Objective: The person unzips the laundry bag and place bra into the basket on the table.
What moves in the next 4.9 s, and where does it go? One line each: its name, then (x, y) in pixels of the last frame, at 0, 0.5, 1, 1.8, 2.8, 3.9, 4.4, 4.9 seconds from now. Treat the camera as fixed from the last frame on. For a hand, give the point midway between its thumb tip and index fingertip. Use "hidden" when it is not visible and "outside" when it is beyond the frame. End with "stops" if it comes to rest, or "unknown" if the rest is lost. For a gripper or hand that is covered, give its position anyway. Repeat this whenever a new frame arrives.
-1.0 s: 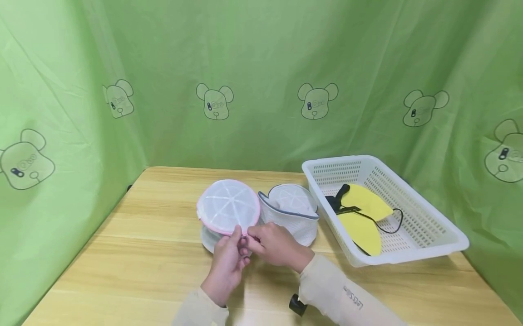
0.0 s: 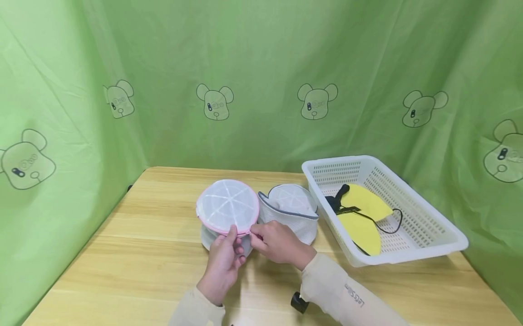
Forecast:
left hand: (249, 228) (246, 228) (244, 226) (241, 225) (231, 223) (227, 223) (225, 225) (243, 228)
right hand: (269, 238) (270, 238) (273, 236) (274, 234) (277, 232) (282, 228) (279, 229) (277, 232)

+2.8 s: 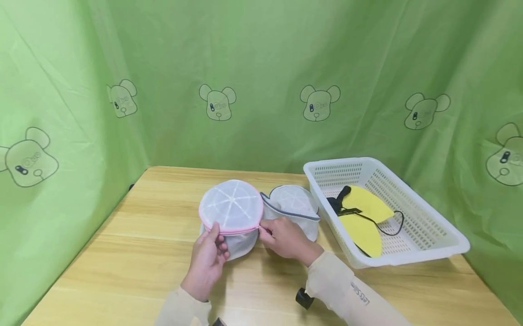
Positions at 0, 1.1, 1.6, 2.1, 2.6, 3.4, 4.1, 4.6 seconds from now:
left hand: (233, 223) (229, 223) (227, 224) (244, 228) (259, 235) (261, 232) (259, 233) (254, 231)
right hand: (278, 232) (283, 229) (281, 229) (278, 233) (275, 236) (270, 242) (272, 241) (277, 238)

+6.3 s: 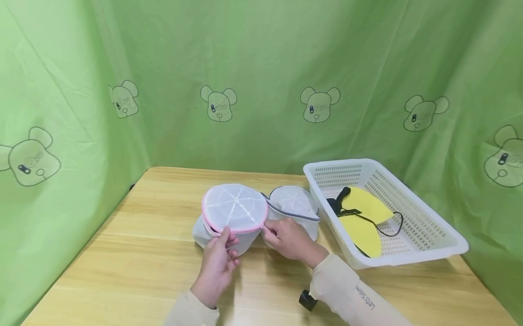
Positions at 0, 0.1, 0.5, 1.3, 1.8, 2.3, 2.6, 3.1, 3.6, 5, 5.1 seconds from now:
left hand: (245, 229) (244, 229) (241, 229) (239, 228) (234, 227) (232, 226) (241, 229) (255, 230) (262, 233) (250, 232) (250, 232)
right hand: (282, 233) (281, 233) (285, 231) (285, 230) (288, 229) (285, 230) (280, 234) (276, 239) (274, 242) (278, 237) (278, 237)

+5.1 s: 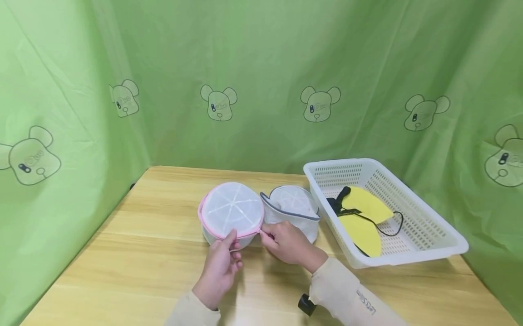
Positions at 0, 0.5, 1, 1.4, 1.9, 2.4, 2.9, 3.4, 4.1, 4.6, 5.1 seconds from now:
left hand: (249, 231) (246, 230) (240, 229) (237, 228) (233, 227) (227, 225) (223, 225) (220, 226) (224, 231) (230, 234) (241, 236)
right hand: (278, 237) (279, 236) (280, 236) (282, 234) (285, 232) (290, 230) (291, 230) (292, 230) (291, 224) (285, 216) (263, 236)

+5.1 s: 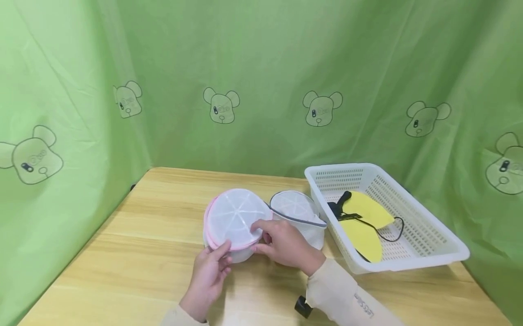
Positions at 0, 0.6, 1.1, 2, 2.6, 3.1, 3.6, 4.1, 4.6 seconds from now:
white mesh laundry bag with pink zipper: (237, 225) (234, 227) (233, 229) (232, 230) (229, 232) (228, 233) stops
left hand: (242, 239) (240, 247) (241, 252) (245, 254) stops
right hand: (264, 239) (271, 229) (278, 210) (291, 192) (288, 196) (270, 206) (246, 218) (240, 229) (239, 236)

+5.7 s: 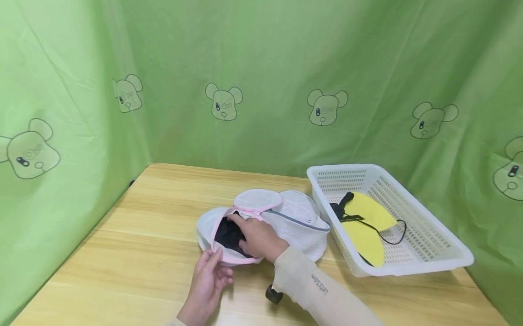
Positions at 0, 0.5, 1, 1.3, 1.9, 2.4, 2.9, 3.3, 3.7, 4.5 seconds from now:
black bra: (231, 234) (230, 232) (232, 229) (234, 227) (237, 221) (239, 218) (240, 215) (242, 211) (245, 208) (249, 204)
right hand: (247, 228) (249, 228) (251, 222) (252, 218) (254, 211) (257, 207) (261, 203) (265, 198) (268, 195) (275, 191)

